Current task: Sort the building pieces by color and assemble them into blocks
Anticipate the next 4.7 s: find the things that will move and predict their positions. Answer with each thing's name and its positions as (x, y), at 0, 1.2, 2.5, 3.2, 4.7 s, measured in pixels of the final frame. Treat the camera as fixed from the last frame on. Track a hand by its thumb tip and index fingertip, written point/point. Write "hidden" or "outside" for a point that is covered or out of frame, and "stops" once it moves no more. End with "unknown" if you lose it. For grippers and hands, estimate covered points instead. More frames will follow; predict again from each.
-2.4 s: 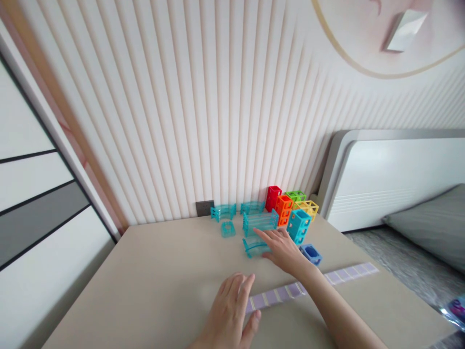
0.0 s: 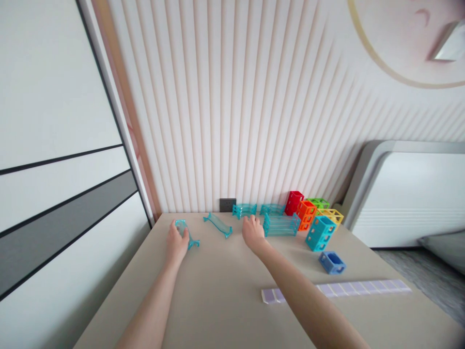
clear teal curved track stack: (245, 210) (242, 211) (203, 220) (207, 222) (207, 222)
clear teal straight track stack: (281, 225) (281, 225) (281, 225) (278, 224) (247, 222)
left hand: (184, 227)/(175, 219) (185, 228)/(181, 225) stops
right hand: (248, 226)/(244, 223) (248, 214)/(244, 205) (204, 225)/(202, 216) (283, 231)/(272, 213) (251, 231)/(246, 217)

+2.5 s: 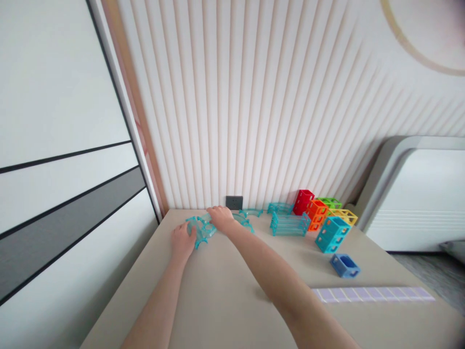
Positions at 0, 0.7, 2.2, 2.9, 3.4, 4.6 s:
clear teal straight track stack: (290, 225) (288, 224) (255, 221) (207, 227) (218, 220) (223, 226)
right hand: (211, 222)/(209, 213) (292, 231)/(281, 213) (258, 230)/(254, 215) (214, 236)/(211, 222) (226, 220)/(225, 209) (247, 205)/(246, 202)

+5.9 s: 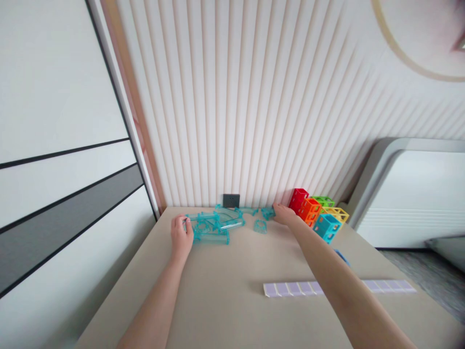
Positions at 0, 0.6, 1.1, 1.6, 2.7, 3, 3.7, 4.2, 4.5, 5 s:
lilac snake puzzle: (318, 288) (318, 288) (318, 288) (318, 288) (318, 288) (318, 288) (318, 288) (318, 288) (318, 288) (337, 282)
small blue block: (342, 258) (342, 258) (342, 258) (342, 258) (342, 258) (342, 258) (324, 258) (268, 289) (246, 275) (159, 239)
clear teal curved track stack: (270, 212) (267, 214) (250, 211) (229, 204) (225, 211) stops
left hand: (188, 220)/(189, 219) (175, 222)/(176, 220) (182, 219)/(179, 217) (184, 222)/(181, 216) (190, 219)/(179, 217) (187, 220)/(179, 217) (188, 223)/(181, 215) (251, 286)/(262, 265) (229, 274)/(239, 258) (161, 241)/(153, 233)
right hand: (273, 216)/(273, 210) (273, 218)/(272, 210) (258, 215)/(254, 205) (234, 210)/(234, 205) (249, 247)/(240, 235) (319, 246)/(322, 234) (318, 254)/(317, 244) (269, 283)/(260, 271) (260, 290)/(252, 276) (280, 272)/(278, 275)

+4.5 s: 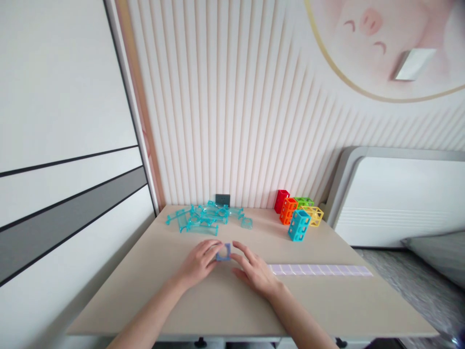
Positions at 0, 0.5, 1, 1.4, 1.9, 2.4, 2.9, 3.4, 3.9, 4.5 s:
lilac snake puzzle: (311, 269) (307, 271) (283, 269) (280, 262) (246, 248) stops
small blue block: (224, 252) (158, 228) stops
left hand: (213, 255)/(221, 243) (159, 230)/(153, 224) (186, 232)/(187, 220) (236, 258)/(234, 252) (222, 249)/(219, 249) (220, 250)/(221, 247) (223, 252)/(220, 248) (222, 248)/(221, 245) (221, 247)/(222, 243) (223, 248)/(226, 239)
right hand: (237, 268)/(231, 256) (255, 255)/(254, 259) (229, 254)/(227, 258) (244, 253)/(243, 250) (246, 249)/(244, 243) (247, 247)/(246, 243) (248, 249)/(248, 245) (247, 247)/(247, 243) (247, 248)/(248, 245) (246, 250)/(243, 240)

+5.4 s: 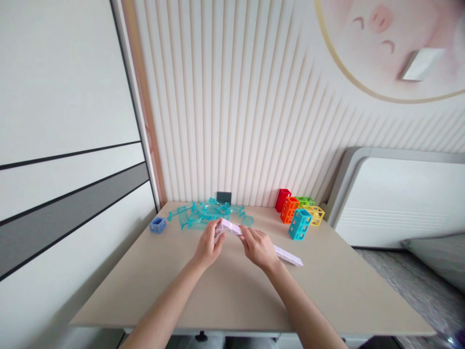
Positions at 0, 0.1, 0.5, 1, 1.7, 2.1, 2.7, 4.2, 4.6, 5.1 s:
lilac snake puzzle: (238, 231) (235, 229) (230, 226) (235, 228) (237, 221) (227, 214) (231, 212) (216, 213) (203, 209) (209, 211)
left hand: (222, 231)/(222, 220) (223, 224)/(225, 220) (230, 223)/(226, 229) (227, 224)/(225, 232) (221, 221)/(224, 224) (211, 215)/(212, 218) (212, 216)/(202, 206) (224, 226)/(227, 222) (211, 216)/(215, 216) (216, 221)/(221, 218)
right hand: (240, 236)/(239, 230) (236, 233)/(236, 230) (230, 228)/(231, 222) (238, 228)/(238, 225) (242, 228)/(239, 219) (240, 231)/(238, 225) (243, 228)/(240, 223) (237, 229)/(238, 245) (234, 234)/(232, 233) (246, 222)/(242, 239)

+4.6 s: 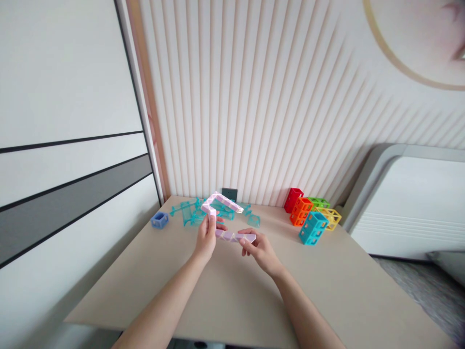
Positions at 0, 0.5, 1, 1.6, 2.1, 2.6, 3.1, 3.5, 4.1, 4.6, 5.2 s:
lilac snake puzzle: (207, 207) (214, 209) (229, 214) (231, 225) (225, 215) (179, 206) (184, 205) (186, 206) (190, 208) (187, 211) (187, 211)
teal tile tower: (313, 229) (313, 229) (313, 229) (313, 229) (313, 229) (313, 229) (313, 229) (313, 229) (309, 222) (228, 232) (263, 225)
left hand: (215, 215)/(220, 214) (221, 221)/(226, 217) (230, 224)/(235, 220) (232, 226)/(236, 235) (224, 221)/(221, 211) (185, 208)/(182, 204) (198, 209)/(195, 209) (200, 211)/(185, 204) (205, 214)/(202, 210) (233, 230)/(228, 218) (224, 231)/(228, 226)
right hand: (241, 237)/(238, 235) (254, 224)/(249, 241) (255, 223)/(247, 226) (259, 226)/(254, 219) (251, 232)/(248, 219) (250, 236)/(246, 224) (249, 238)/(243, 228) (289, 221)/(294, 212) (302, 224)/(320, 217) (238, 240)/(232, 225) (265, 222)/(272, 217)

